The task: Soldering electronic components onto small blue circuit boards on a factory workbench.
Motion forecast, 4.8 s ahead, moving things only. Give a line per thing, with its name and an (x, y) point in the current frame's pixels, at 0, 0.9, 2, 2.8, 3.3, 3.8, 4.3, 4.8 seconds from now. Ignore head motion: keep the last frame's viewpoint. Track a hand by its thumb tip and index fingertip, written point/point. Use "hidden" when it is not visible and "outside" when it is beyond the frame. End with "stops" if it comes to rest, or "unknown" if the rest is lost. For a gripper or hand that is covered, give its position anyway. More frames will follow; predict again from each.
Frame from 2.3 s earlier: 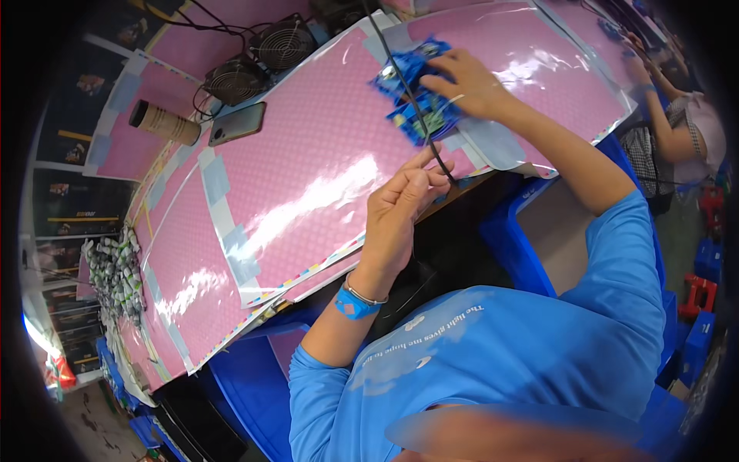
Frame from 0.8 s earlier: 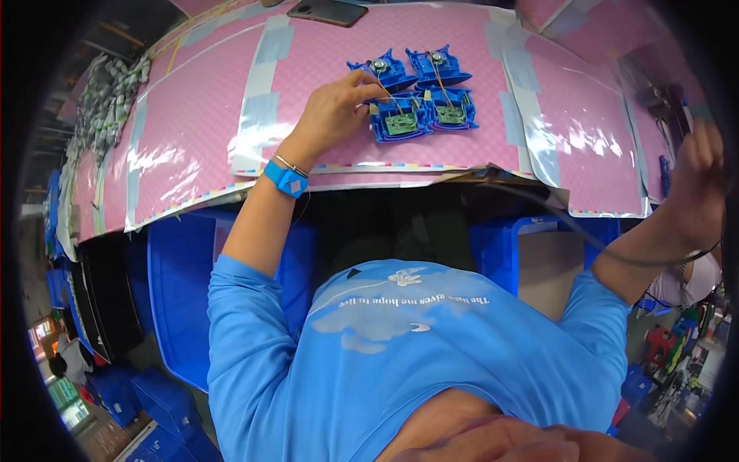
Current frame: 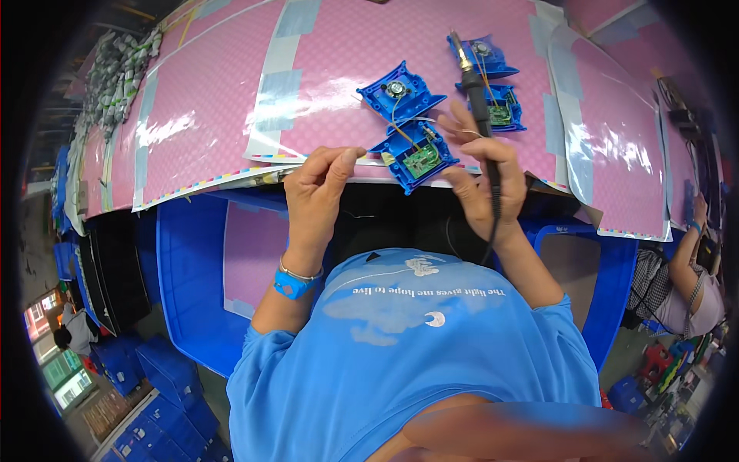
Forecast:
black soldering iron: (476, 98) (489, 117) (446, 133) (442, 133) (439, 129) (431, 127) stops
thin solder wire: hidden (368, 104) (382, 104) (383, 105) (373, 104) (372, 105) (376, 115) (382, 125)
left hand: (353, 158)/(359, 152) (358, 111)/(355, 110) (371, 118)/(364, 119) (374, 117)/(369, 115) (363, 116)/(357, 115) (362, 116)/(357, 117) (363, 112)/(358, 107) (367, 122)/(378, 109)
right hand: (444, 171)/(462, 146) (510, 179)/(506, 144) (476, 175)/(473, 150) (471, 182)/(468, 155) (468, 166)/(466, 141) (463, 158)/(458, 135) (460, 158)/(455, 135) (465, 157)/(461, 133)

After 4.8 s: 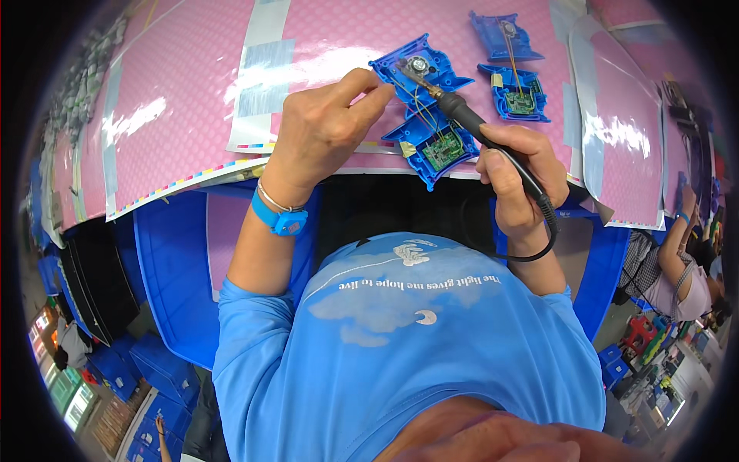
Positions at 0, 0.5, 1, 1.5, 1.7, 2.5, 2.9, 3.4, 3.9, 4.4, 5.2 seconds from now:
black soldering iron: (461, 112) (457, 110) (462, 110) (466, 111) (469, 113) (479, 121) (473, 117) (484, 116) (507, 115) (493, 121) (472, 115)
thin solder wire: (393, 106) (388, 109) (390, 106) (389, 107) (388, 107) (406, 111) (404, 110) (403, 107) (376, 114) (405, 108) (404, 109)
left hand: (374, 102)/(390, 88) (378, 99)/(382, 89) (380, 99)/(381, 92) (379, 99)/(380, 95) (378, 97)/(380, 92) (395, 106)/(403, 89) (397, 105)/(404, 89) (394, 105)/(400, 91) (386, 105)/(391, 94) (398, 100)/(404, 89) (398, 103)/(400, 93)

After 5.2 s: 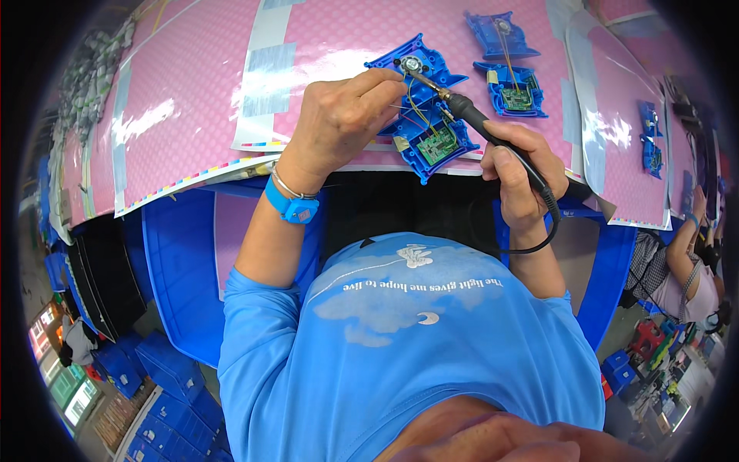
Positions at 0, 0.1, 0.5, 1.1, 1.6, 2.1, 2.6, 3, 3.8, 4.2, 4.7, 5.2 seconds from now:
black soldering iron: (468, 111) (476, 112) (489, 112) (499, 111) (554, 112) (588, 130) (564, 92) (520, 91) (474, 123) (454, 127) (449, 124) (448, 120)
blue plastic casing with circuit board and speaker: (423, 107) (423, 107) (423, 107) (423, 107) (422, 107) (308, 82) (205, 89) stops
blue plastic casing with circuit board and speaker: (508, 64) (508, 64) (508, 64) (508, 64) (508, 64) (508, 64) (511, 65) (450, 95) (411, 110) stops
thin solder wire: (402, 107) (402, 108) (399, 105) (400, 105) (377, 145) hidden hidden hidden (373, 97) (377, 95) (376, 95) (366, 95)
left hand: (396, 103)/(397, 92) (396, 102)/(396, 92) (394, 99)/(394, 94) (391, 102)/(397, 91) (382, 138)/(400, 115) (274, 96)/(283, 76) (457, 87)/(487, 76) (427, 106)/(437, 95) (365, 105)/(360, 86) (365, 112)/(355, 91) (366, 111)/(354, 89) (354, 111)/(342, 89)
right hand: (502, 152)/(493, 123) (510, 158)/(502, 128) (522, 163)/(517, 128) (531, 163)/(524, 125) (581, 165)/(575, 129) (604, 180)/(603, 147) (539, 106)/(556, 87) (494, 127)/(509, 100) (504, 187)/(498, 146) (486, 181)/(476, 147) (480, 174)/(469, 144) (484, 172)/(477, 137)

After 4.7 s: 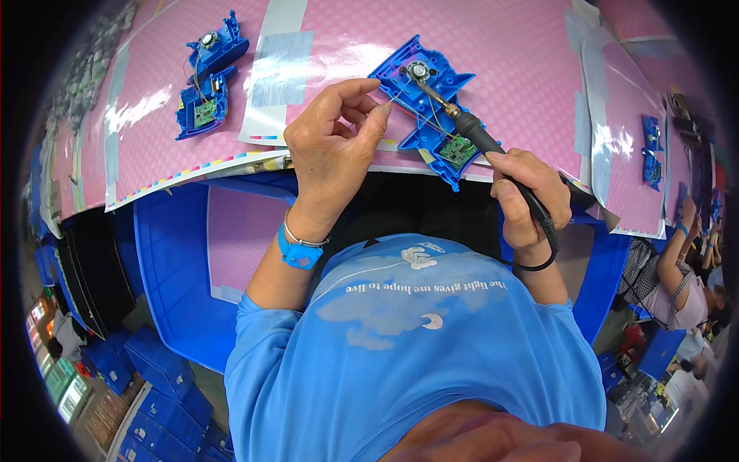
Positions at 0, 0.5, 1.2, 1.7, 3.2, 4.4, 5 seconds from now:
black soldering iron: (475, 131) (475, 126) (461, 124) (465, 122) (468, 122) (481, 128) (488, 124)
thin solder wire: (398, 94) (388, 93) (385, 93) (381, 116) (396, 114) (420, 125) (417, 121)
left hand: (386, 110)/(376, 85) (373, 109)/(363, 84) (374, 106)/(364, 83) (368, 114)/(371, 97) (382, 112)/(389, 99) (404, 117)/(415, 96) (401, 118)/(411, 96)
right hand: (502, 183)/(493, 153) (506, 182)/(502, 147) (492, 172)/(487, 143) (496, 173)/(490, 142) (500, 176)/(495, 141) (512, 180)/(508, 147) (518, 185)/(516, 148)

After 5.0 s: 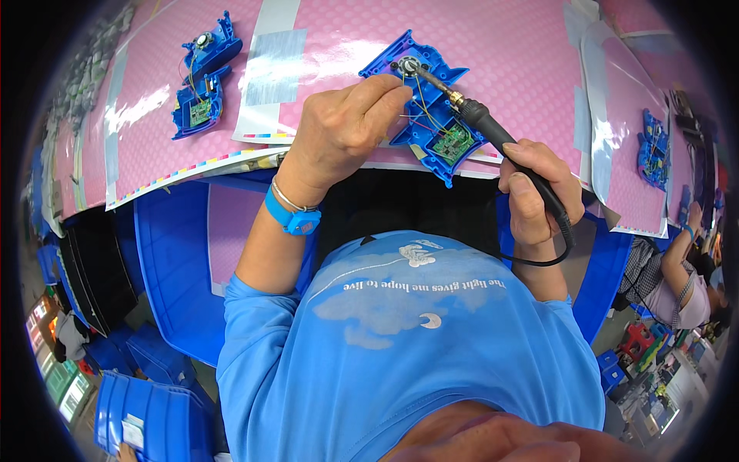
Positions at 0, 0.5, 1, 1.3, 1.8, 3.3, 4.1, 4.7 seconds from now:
black soldering iron: (482, 119) (486, 122) (525, 122) (551, 133) (511, 128) (438, 88) (510, 104) (484, 113)
blue plastic casing with circuit board and speaker: (204, 75) (204, 75) (204, 75) (204, 75) (170, 93) stops
blue plastic casing with circuit board and speaker: (425, 107) (425, 107) (427, 106) (401, 85) (201, 68) (214, 58) stops
blue plastic casing with circuit board and speaker: (648, 149) (648, 149) (648, 149) (648, 149) (648, 149) (516, 75) (441, 77) (412, 112)
blue plastic casing with circuit board and speaker: (661, 154) (661, 154) (661, 154) (661, 154) (661, 154) (557, 76) (504, 63) (504, 63)
thin solder wire: (411, 117) (409, 113) (401, 156) hidden hidden hidden hidden (339, 101)
left hand: (395, 114)/(404, 92) (396, 108)/(406, 93) (395, 150)/(414, 126) (350, 92)/(371, 80) (163, 79)/(178, 62) (437, 165)/(439, 133) (397, 88)/(429, 58) (364, 144)/(359, 96)
right hand: (513, 181)/(510, 142) (516, 182)/(515, 144) (549, 181)/(549, 147) (569, 189)/(573, 155) (516, 166)/(523, 144) (529, 68)/(550, 44) (456, 165)/(493, 137) (439, 203)/(466, 157)

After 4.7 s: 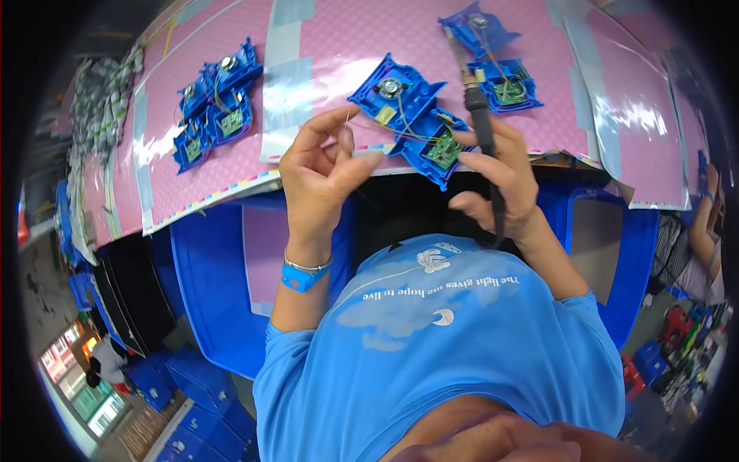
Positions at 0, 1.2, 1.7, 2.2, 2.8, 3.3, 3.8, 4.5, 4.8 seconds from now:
black soldering iron: (478, 110) (448, 134) (468, 134) (438, 128) stops
thin solder wire: (348, 119) (376, 110) (370, 109) (365, 109) (368, 106) (360, 126) (379, 148) (379, 143) (378, 140)
left hand: (376, 154)/(365, 112) (368, 121)/(356, 98) (363, 119)/(349, 95) (355, 122)/(342, 100) (360, 117)/(345, 93) (339, 135)/(335, 109) (370, 129)/(371, 118) stops
right hand: (451, 200)/(468, 153) (476, 184)/(462, 153) (490, 188)/(477, 156) (468, 168)/(450, 142) unknown

